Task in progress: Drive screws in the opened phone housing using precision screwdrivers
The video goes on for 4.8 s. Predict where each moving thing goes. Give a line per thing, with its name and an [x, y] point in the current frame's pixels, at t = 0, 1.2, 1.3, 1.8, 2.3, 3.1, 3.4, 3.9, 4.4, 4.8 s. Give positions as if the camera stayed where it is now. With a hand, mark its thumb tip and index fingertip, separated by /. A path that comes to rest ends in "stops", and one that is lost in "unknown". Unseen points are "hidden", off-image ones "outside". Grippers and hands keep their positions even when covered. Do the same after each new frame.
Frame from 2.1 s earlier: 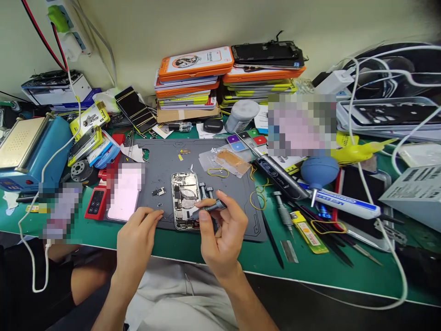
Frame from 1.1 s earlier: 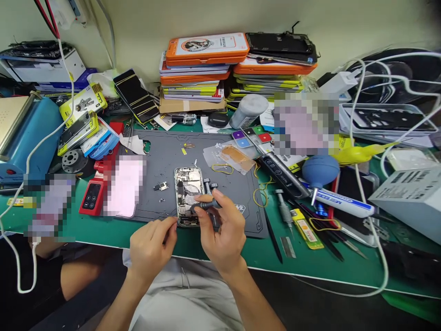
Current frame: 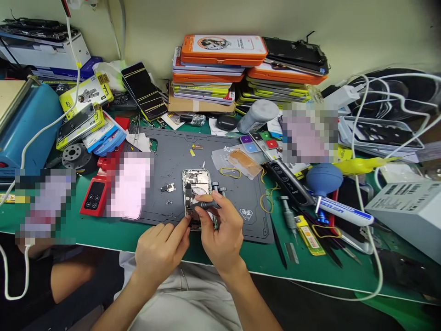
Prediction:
grey precision screwdriver: [205, 206] [199, 211] [199, 212] [206, 216] [262, 197] hidden hidden hidden [233, 202] [233, 202]
grey precision screwdriver: [223, 192] [223, 192] [223, 192] [223, 192] [223, 192] [222, 187] [224, 188] [229, 185] [234, 179] [239, 212]
left hand: [185, 227]/[188, 218] [176, 221]/[181, 211] [177, 221]/[180, 209] [179, 222]/[183, 219] [169, 221]/[177, 224] [169, 220]/[174, 230] [170, 221]/[175, 231] [175, 222]/[178, 230] stops
right hand: [198, 209]/[214, 195] [198, 217]/[207, 203] [197, 218]/[207, 204] [203, 222]/[223, 204] [257, 194]/[262, 174] [218, 183]/[217, 182] [217, 181]/[220, 186] [220, 178]/[222, 184] [229, 182]/[236, 179] [225, 207]/[232, 196]

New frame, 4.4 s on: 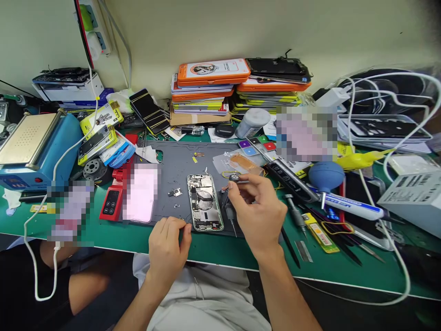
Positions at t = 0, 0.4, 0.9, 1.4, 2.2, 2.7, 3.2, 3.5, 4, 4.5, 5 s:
grey precision screwdriver: [235, 180] [243, 209] [219, 214] [216, 213] [206, 218] [207, 218] [209, 218] [211, 218] [220, 215] [222, 213] [215, 212]
left hand: [184, 223]/[188, 232] [184, 223]/[188, 231] [184, 224]/[188, 234] [185, 225]/[189, 235] [186, 227]/[189, 237] [186, 227]/[189, 236] [185, 227]/[190, 236] [188, 224]/[191, 232] [192, 224]/[197, 222] [192, 224]/[197, 221] [190, 222]/[194, 219]
right hand: [230, 184]/[237, 181] [229, 206]/[234, 196] [211, 220]/[216, 209] [211, 218]/[218, 202] [208, 223]/[202, 216] [208, 223]/[202, 217] [214, 226]/[207, 215] [215, 227]/[210, 213] [215, 221]/[227, 205] [217, 222]/[233, 203] [209, 214]/[206, 210]

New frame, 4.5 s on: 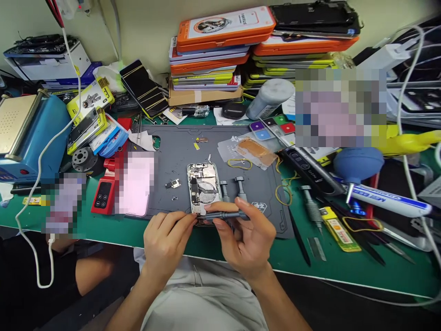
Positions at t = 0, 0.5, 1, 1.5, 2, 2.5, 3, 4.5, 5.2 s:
grey precision screwdriver: [222, 215] [213, 208] [210, 209] [210, 208] [211, 209] [211, 206] [208, 223] [212, 208] [281, 234]
left hand: [190, 218]/[195, 216] [188, 216]/[192, 213] [190, 219]/[195, 217] [190, 220]/[195, 218] [190, 219]/[195, 218] [190, 219]/[195, 218] [188, 221]/[193, 219] [150, 200]/[155, 198] [156, 198]/[162, 192]
right hand: [216, 219]/[237, 201] [209, 208]/[205, 204] [203, 206]/[202, 209] [203, 206]/[202, 207] [204, 206]/[202, 209] [203, 205]/[202, 206] [208, 218]/[200, 207] [205, 204]/[195, 196] [263, 219]/[263, 222]

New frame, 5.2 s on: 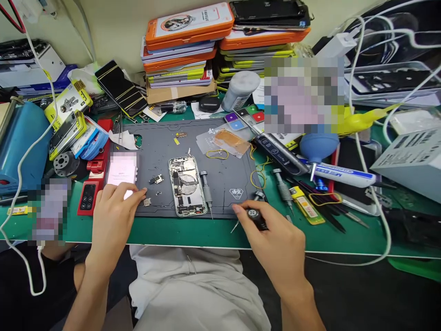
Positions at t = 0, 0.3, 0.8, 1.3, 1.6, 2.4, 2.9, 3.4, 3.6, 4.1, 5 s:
grey precision screwdriver: [256, 198] [256, 198] [218, 179] [210, 180] stops
grey precision screwdriver: [254, 217] [251, 206] [238, 183] [258, 186] [215, 197] [181, 208] [184, 212] [184, 212] [182, 213] [183, 210] [187, 214]
left hand: [140, 196]/[146, 191] [132, 188]/[137, 183] [158, 210]/[164, 208] [162, 212]/[169, 214] [167, 212]/[173, 213] [165, 221]/[172, 230] [167, 224]/[171, 233] [167, 224]/[172, 232] [166, 223]/[171, 232] [167, 219]/[173, 229] [168, 221]/[173, 228]
right hand: [237, 205]/[239, 208] [238, 202]/[237, 199] [225, 179]/[221, 172] [242, 187]/[255, 166] [203, 200]/[215, 177] [182, 212]/[167, 205] [175, 207]/[172, 203] [179, 212]/[172, 207] [180, 214]/[170, 206] [183, 213]/[172, 203] [187, 215]/[179, 201]

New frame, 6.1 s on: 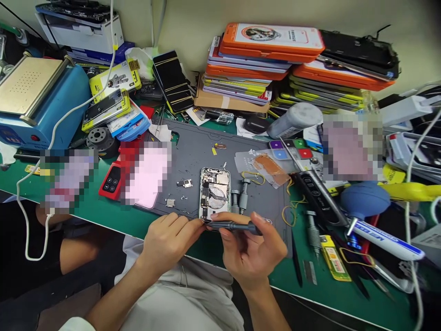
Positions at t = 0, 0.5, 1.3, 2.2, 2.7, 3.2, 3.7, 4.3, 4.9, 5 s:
grey precision screwdriver: [232, 226] [223, 222] [220, 224] [233, 221] [241, 223] [237, 226] [232, 228] [233, 228] [249, 228] [246, 231]
left hand: [201, 225]/[201, 221] [198, 221]/[196, 222] [198, 222]/[196, 224] [198, 222]/[200, 215] [195, 220]/[193, 229] [196, 220]/[192, 235] [195, 223]/[191, 237] [195, 223]/[193, 234] [204, 223]/[208, 221] [207, 224]/[210, 222]
right hand: [221, 226]/[254, 215] [216, 221]/[232, 208] [219, 226]/[224, 214] [222, 225]/[253, 211] [228, 225]/[254, 211] [225, 226]/[238, 213] [216, 224]/[224, 219] [226, 231]/[232, 223] [235, 232]/[276, 223] [232, 233]/[274, 225]

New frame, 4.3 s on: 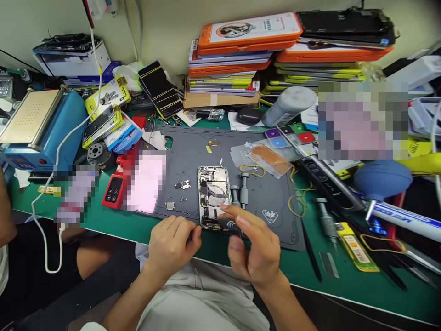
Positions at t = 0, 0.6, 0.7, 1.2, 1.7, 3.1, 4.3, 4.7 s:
grey precision screwdriver: [232, 226] [244, 224] [241, 227] [296, 227] [292, 226] [300, 195] [291, 192] [291, 192]
left hand: [196, 224]/[196, 235] [204, 224]/[209, 221] [208, 225]/[211, 222] [175, 187]/[175, 188] [182, 176]/[180, 176] [184, 164]/[186, 159] [201, 224]/[210, 219] [176, 175]/[179, 178]
right hand: [228, 230]/[227, 221] [234, 230]/[267, 217] [232, 232]/[265, 220] [277, 228]/[353, 222] [269, 228]/[337, 216] [291, 201]/[308, 177] [236, 195]/[239, 199] [239, 198]/[243, 203]

